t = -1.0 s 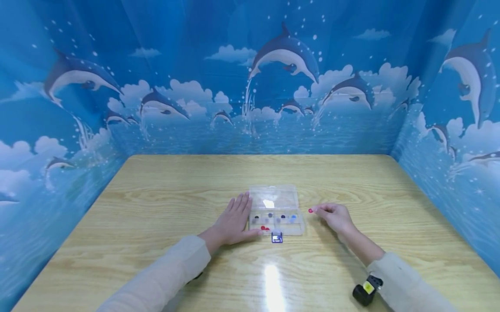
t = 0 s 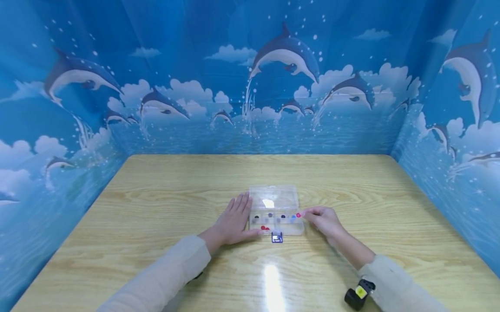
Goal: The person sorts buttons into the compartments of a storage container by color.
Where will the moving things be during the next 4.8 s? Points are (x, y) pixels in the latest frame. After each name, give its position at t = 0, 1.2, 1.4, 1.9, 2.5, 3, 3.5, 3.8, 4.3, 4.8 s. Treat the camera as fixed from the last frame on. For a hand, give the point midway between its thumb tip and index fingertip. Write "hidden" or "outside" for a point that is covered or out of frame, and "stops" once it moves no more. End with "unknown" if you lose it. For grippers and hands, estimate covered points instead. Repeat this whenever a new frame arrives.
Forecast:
pink button: (298, 215) (290, 223) (290, 224) (290, 225) stops
right hand: (301, 215) (294, 223) (293, 224) (293, 225) (295, 217) (303, 214) (312, 212) (316, 211) (321, 206) (321, 207)

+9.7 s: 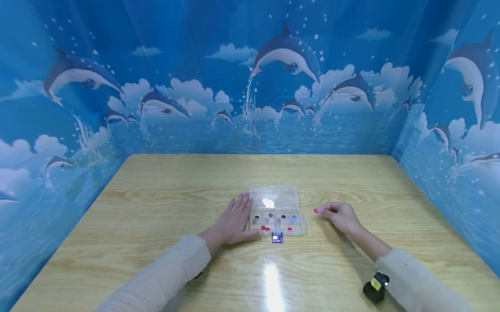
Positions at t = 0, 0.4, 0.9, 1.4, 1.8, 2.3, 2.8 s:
pink button: (316, 211) (312, 211) (307, 214) (300, 217) (297, 220) (295, 223) (295, 224)
right hand: (320, 212) (316, 213) (310, 215) (305, 219) (301, 222) (298, 223) (298, 224)

